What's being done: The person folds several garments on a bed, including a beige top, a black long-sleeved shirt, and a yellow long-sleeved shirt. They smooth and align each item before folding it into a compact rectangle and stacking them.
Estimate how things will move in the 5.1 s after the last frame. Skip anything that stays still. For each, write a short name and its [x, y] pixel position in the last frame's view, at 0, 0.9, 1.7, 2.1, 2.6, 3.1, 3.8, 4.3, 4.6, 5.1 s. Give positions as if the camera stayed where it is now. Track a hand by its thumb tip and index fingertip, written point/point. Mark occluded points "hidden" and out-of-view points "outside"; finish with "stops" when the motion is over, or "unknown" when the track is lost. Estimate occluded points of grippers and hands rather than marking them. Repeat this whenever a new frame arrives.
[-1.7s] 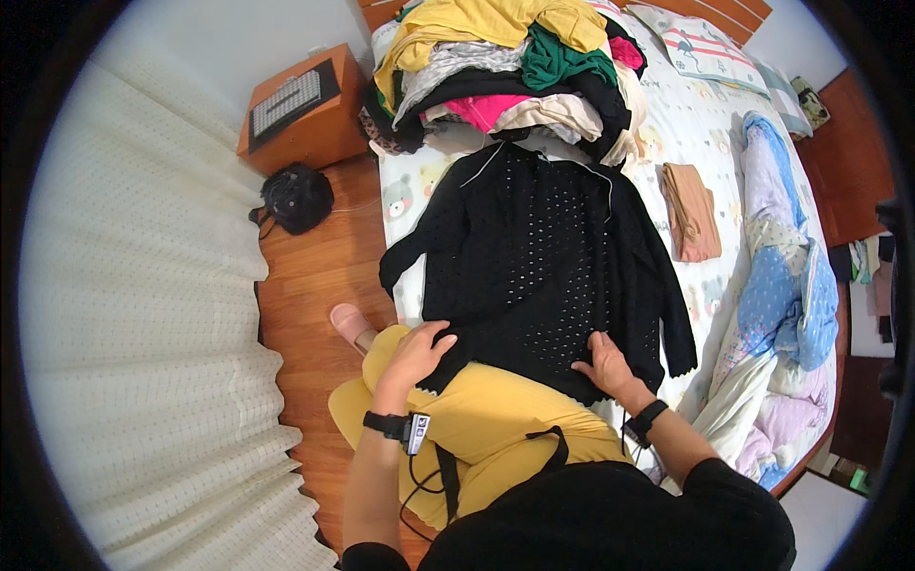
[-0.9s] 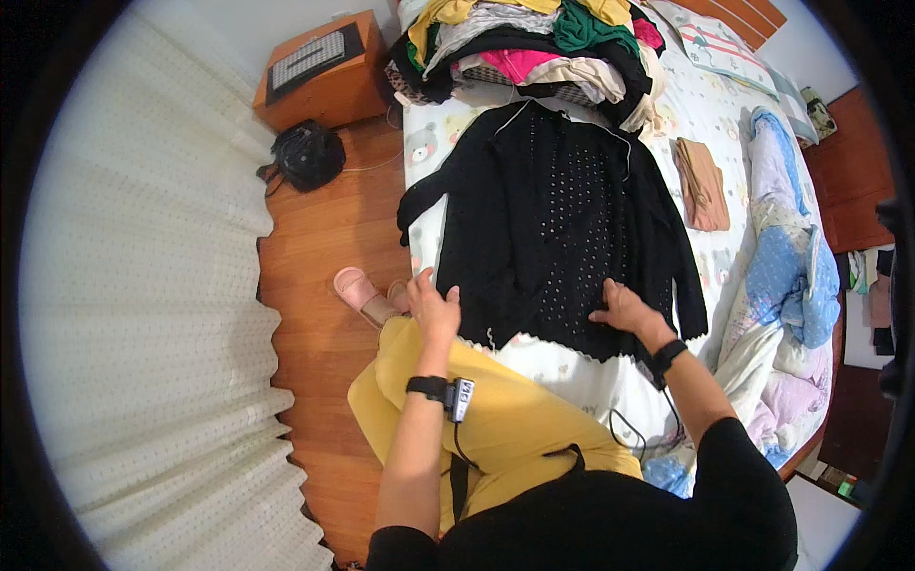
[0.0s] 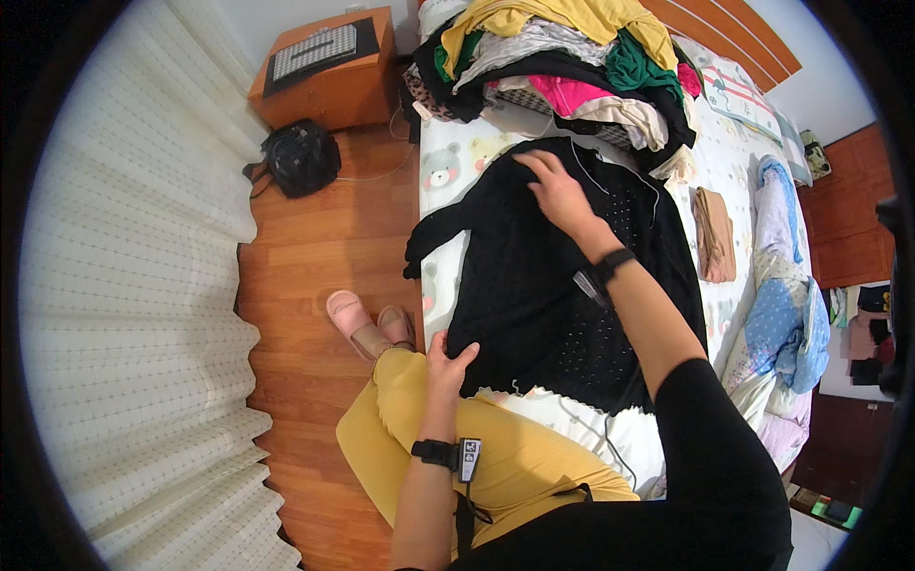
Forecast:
black long-sleeved shirt with white trim: [565, 274] [568, 275] [559, 274] [543, 271] [546, 264] [549, 264] [552, 268] [560, 272] [549, 269] [533, 272]
left hand: [475, 341]/[462, 331] [512, 372]/[524, 342] [549, 356]/[539, 338] [570, 380]/[571, 359] [541, 355]/[545, 326] [557, 371]/[561, 343] [606, 397]/[614, 371] [473, 335]/[477, 324] [441, 341]/[430, 324] [439, 326]/[414, 314]
right hand: [532, 187]/[523, 168] [669, 335]/[689, 321] [621, 285]/[620, 283] [602, 228]/[601, 213] [626, 218]/[628, 178] [693, 320]/[711, 306] [747, 305]/[746, 304] [643, 183]/[645, 175] [630, 187]/[629, 179] [543, 205]/[541, 179]

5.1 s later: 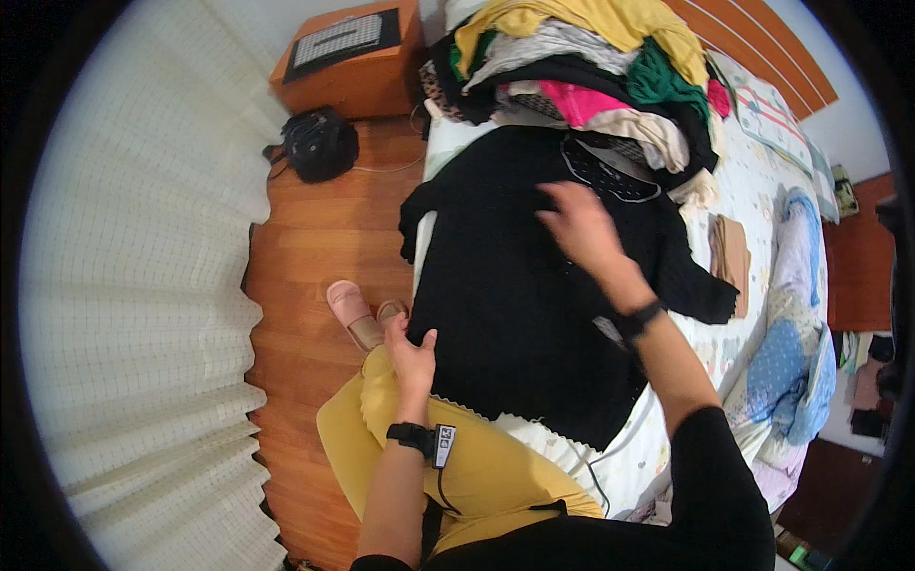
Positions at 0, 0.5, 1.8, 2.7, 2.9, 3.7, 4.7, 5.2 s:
black long-sleeved shirt with white trim: [532, 285] [543, 279] [581, 300] [610, 312] [604, 303] [571, 287] [569, 283] [576, 265]
left hand: [431, 330]/[406, 314] [450, 344]/[438, 320] [501, 357]/[496, 325] [634, 268]/[608, 228] [614, 188]/[579, 185] [529, 361]/[555, 371] [486, 332]/[515, 319] [523, 297]/[507, 279]
right hand: [547, 219]/[547, 191] [474, 155]/[474, 136] [565, 184]/[566, 181] [610, 270]/[626, 233] [629, 351]/[677, 326] [630, 330]/[583, 329] [578, 372]/[567, 339] [601, 319]/[594, 323]

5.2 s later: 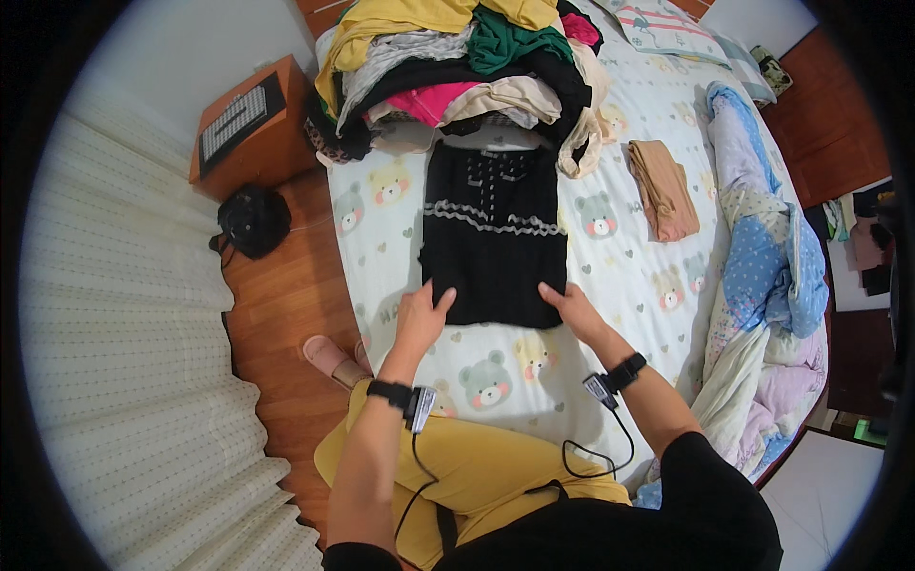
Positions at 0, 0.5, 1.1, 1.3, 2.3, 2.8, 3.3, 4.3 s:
black long-sleeved shirt with white trim: [493, 250] [497, 309] [501, 295] [584, 294] [633, 301] stops
yellow long-sleeved shirt with dark trim: [422, 17] [422, 17] [422, 17] [422, 17] [422, 17] [422, 17] [422, 17] outside
left hand: [454, 297]/[438, 286] [461, 348]/[438, 315] [473, 311]/[442, 284] [559, 321]/[525, 273] [407, 412]/[403, 416] [406, 421]/[408, 419] [406, 413]/[406, 416] [406, 403]/[404, 408]
right hand: [539, 290]/[540, 295] [548, 317]/[538, 310] [544, 270]/[557, 254] [637, 278]/[644, 257] [730, 337]/[735, 324] [561, 298]/[560, 290] [411, 278]/[405, 277] outside

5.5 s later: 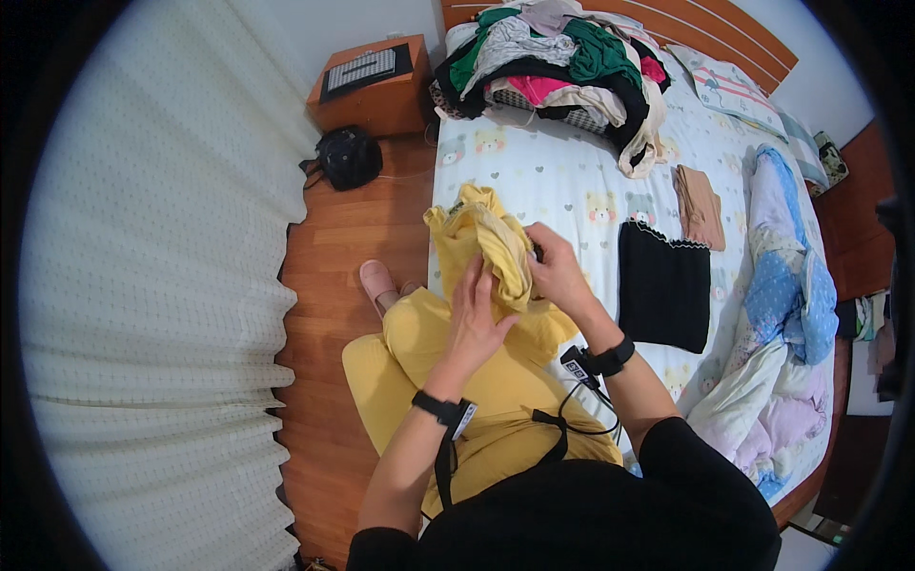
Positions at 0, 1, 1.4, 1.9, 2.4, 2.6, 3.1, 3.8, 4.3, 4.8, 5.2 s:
yellow long-sleeved shirt with dark trim: [493, 264] [443, 317] [386, 332] [375, 375] [440, 327] [443, 330] [427, 345] [425, 346] [434, 344] [441, 331] [439, 333]
left hand: [502, 303]/[490, 263] [392, 360]/[394, 343] [250, 362]/[242, 354] [163, 417]/[158, 414] [409, 420]/[397, 400] [408, 428]/[394, 414] [428, 447]/[422, 437] [394, 405]/[394, 395] [420, 363]/[417, 346] [439, 343]/[432, 334] [433, 353]/[429, 352]
right hand: [519, 259]/[517, 242] [508, 313]/[507, 299] [560, 251]/[559, 239] [639, 115]/[618, 91] [496, 345]/[480, 322] [523, 344]/[514, 324] [485, 352]/[483, 338] [477, 329]/[477, 324] [453, 362]/[450, 354] [463, 330]/[459, 320] [448, 352]/[446, 342]

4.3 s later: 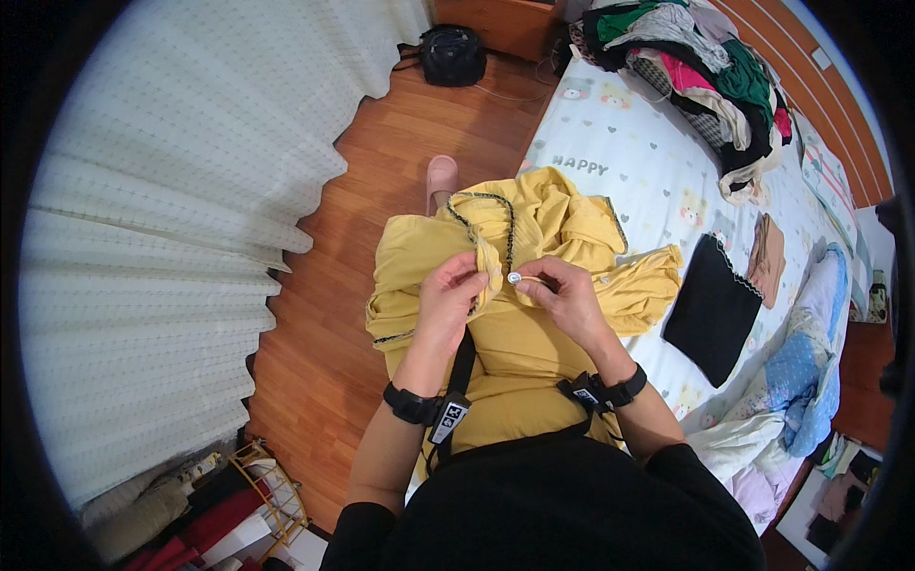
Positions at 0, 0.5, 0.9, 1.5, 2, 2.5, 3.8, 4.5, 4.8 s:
left hand: [485, 271]/[486, 253] [504, 260]/[498, 248] [493, 268]/[488, 265] [490, 280]/[489, 275] [494, 271]/[487, 272] [473, 296]/[470, 281] [485, 283]/[488, 268] [487, 312]/[486, 294] [483, 303]/[481, 293]
right hand: [520, 284]/[519, 275] [544, 256]/[542, 245] [517, 272]/[518, 261] [506, 277]/[509, 275] [504, 268]/[508, 270] [569, 275]/[570, 259] [517, 283]/[515, 270] [496, 310]/[494, 296] [498, 302]/[500, 291]

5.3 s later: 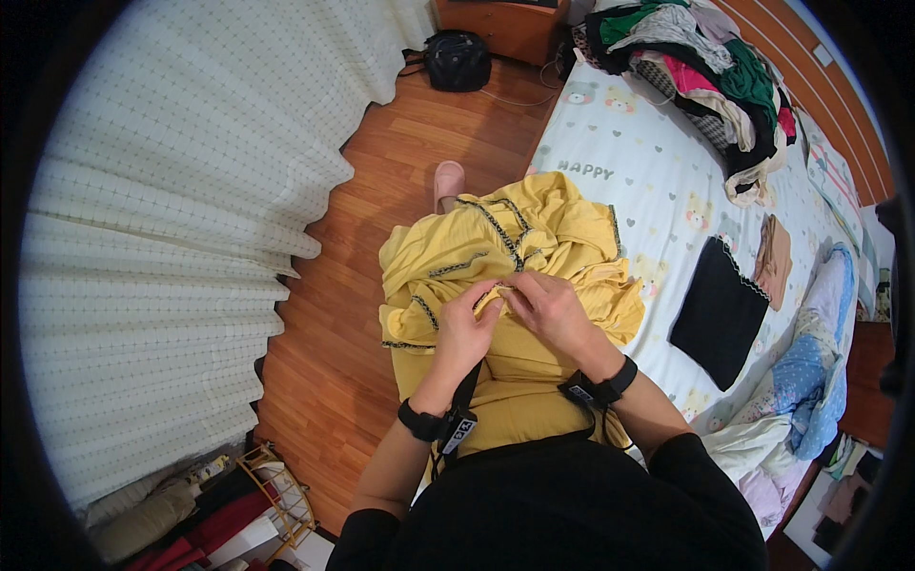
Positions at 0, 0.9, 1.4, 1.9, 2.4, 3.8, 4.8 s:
yellow long-sleeved shirt with dark trim: [510, 257] [489, 258] [496, 260] [500, 260] [520, 261] [498, 262] [504, 257]
left hand: [497, 302]/[495, 282] [399, 261]/[402, 244] [404, 298]/[409, 279] [431, 311]/[429, 300] [429, 292]/[436, 288] [489, 315]/[495, 293] [476, 292]/[488, 275]
right hand: [508, 297]/[511, 285] [542, 268]/[535, 257] [577, 241]/[570, 223] [596, 237]/[589, 217] [580, 225]/[575, 205] [512, 309]/[508, 297] [506, 292]/[509, 278]

